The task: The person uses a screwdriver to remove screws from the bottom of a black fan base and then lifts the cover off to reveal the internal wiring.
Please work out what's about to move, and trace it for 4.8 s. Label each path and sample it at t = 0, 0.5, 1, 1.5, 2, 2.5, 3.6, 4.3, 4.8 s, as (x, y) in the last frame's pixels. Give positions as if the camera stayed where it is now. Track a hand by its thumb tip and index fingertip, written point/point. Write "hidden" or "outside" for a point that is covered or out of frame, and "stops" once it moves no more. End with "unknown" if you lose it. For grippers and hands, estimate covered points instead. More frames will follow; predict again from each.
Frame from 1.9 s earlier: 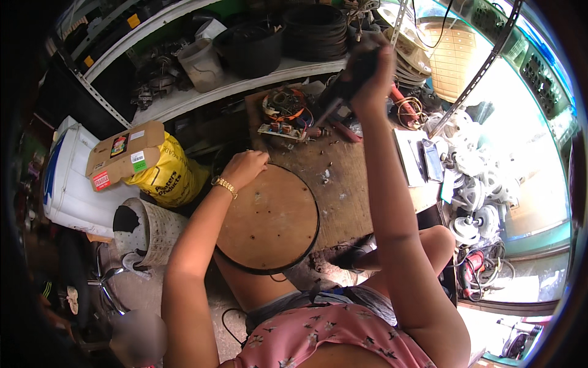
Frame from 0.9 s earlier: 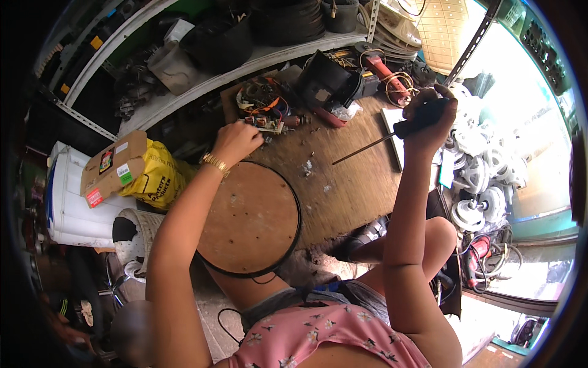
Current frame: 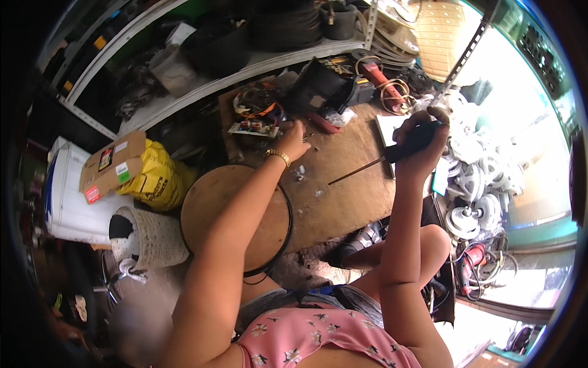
black and blue screwdriver: (390, 155) (179, 207) (151, 222) (125, 231) (113, 234) (126, 229) (127, 227) (131, 224) (153, 255)
round brown cover board: (235, 219) (234, 219) (236, 218) (231, 220) (234, 221) (232, 220) (221, 227) (222, 227) (233, 220)
round black fan base: (237, 222) (237, 221) (239, 221) (235, 223) (237, 223) (235, 222) (226, 229) (226, 229) (237, 222)
left hand: (310, 142)/(303, 129) (200, 240)/(183, 226) (207, 234)/(192, 225) (206, 235)/(190, 227) (210, 237)/(192, 229) (208, 245)/(190, 227) (189, 227)/(181, 225) (191, 225)/(182, 219) (199, 238)/(194, 234)
right hand: (448, 125)/(429, 110) (234, 140)/(199, 127) (169, 180)/(149, 162) (110, 202)/(114, 162) (108, 213)/(98, 197) (117, 162)/(107, 178) (112, 190)/(111, 152) (105, 195)/(110, 158) (147, 240)/(150, 181)

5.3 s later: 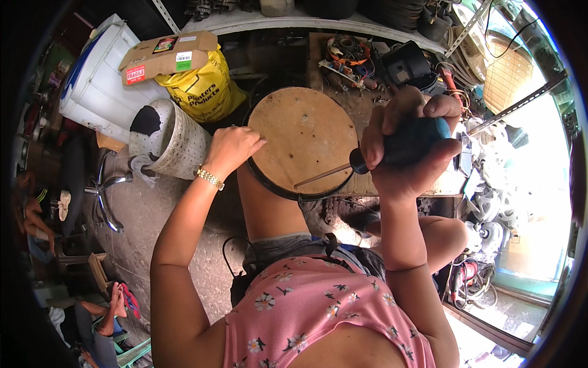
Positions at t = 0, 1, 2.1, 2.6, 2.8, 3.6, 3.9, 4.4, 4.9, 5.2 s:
black and blue screwdriver: (362, 160) (321, 164) (334, 171) (359, 165) (364, 159) (346, 158) (442, 99) (431, 138) (439, 138) (439, 138)
round brown cover board: (302, 141) (302, 141) (296, 141) (296, 141) (293, 141) (299, 138) (292, 142) (286, 142) stops
round black fan base: (301, 145) (301, 146) (295, 145) (295, 144) (293, 144) (297, 141) (291, 146) stops
left hand: (263, 142)/(251, 143) (254, 150)/(257, 147) (303, 185)/(313, 174) (306, 184)/(305, 181) (303, 184)/(301, 174) (290, 193)/(286, 184) (292, 194)/(290, 185) (367, 103)/(368, 105) (380, 114)/(364, 94) (393, 115)/(393, 100)
right hand: (468, 153)/(429, 101) (432, 153)/(371, 95) (390, 101)/(330, 93) (407, 120)/(324, 83) (365, 154)/(306, 113) (315, 173)/(296, 193) (404, 119)/(387, 125) (412, 158)/(422, 150) (412, 162)/(424, 153) (419, 158)/(429, 147)

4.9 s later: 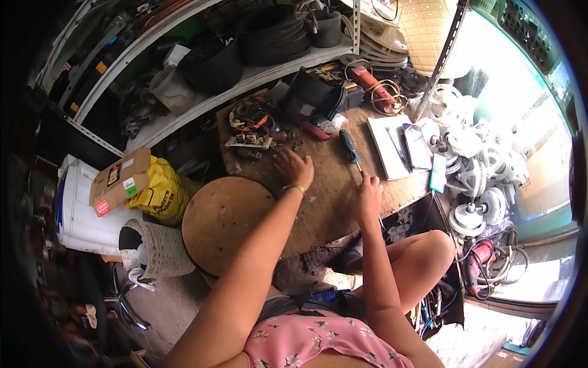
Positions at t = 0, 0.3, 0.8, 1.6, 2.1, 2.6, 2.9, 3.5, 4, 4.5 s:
round brown cover board: (232, 226) (232, 226) (236, 225) (231, 223) (271, 118) (377, 71) (369, 71) (355, 75) (348, 77) (348, 77)
round black fan base: (234, 229) (234, 229) (239, 227) (241, 223) (240, 224) (242, 228) (244, 228) (245, 225) (251, 241) (252, 255)
left hand: (309, 157)/(286, 146) (312, 157)/(307, 141) (185, 208)/(184, 201) (178, 205)/(189, 203) (176, 209)/(184, 201) (178, 215)/(185, 208) (181, 214)/(186, 207) (202, 187)/(210, 191) (206, 206)/(219, 200) (203, 221)/(217, 222)
right hand: (358, 189)/(367, 173) (363, 182)/(367, 166) (261, 273)/(247, 255) (242, 273)/(230, 263) (340, 101)/(333, 101) (401, 83)/(399, 82) (388, 86)/(385, 88) (361, 99)/(359, 102) (257, 197)/(259, 198) (265, 216)/(257, 217)

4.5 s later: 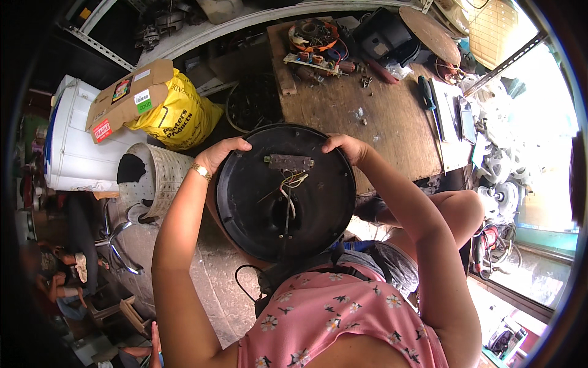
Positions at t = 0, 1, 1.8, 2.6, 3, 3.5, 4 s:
left hand: (245, 145)/(258, 149) (253, 139)/(265, 149) (252, 141)/(267, 147) (262, 137)/(274, 146) (259, 138)/(268, 146) (262, 134)/(269, 146) (264, 134)/(274, 145)
right hand: (322, 148)/(307, 148) (326, 145)/(315, 147) (329, 150)/(313, 150) (336, 152)/(321, 158) (335, 153)/(322, 160) (331, 147)/(318, 139) (334, 152)/(321, 152)

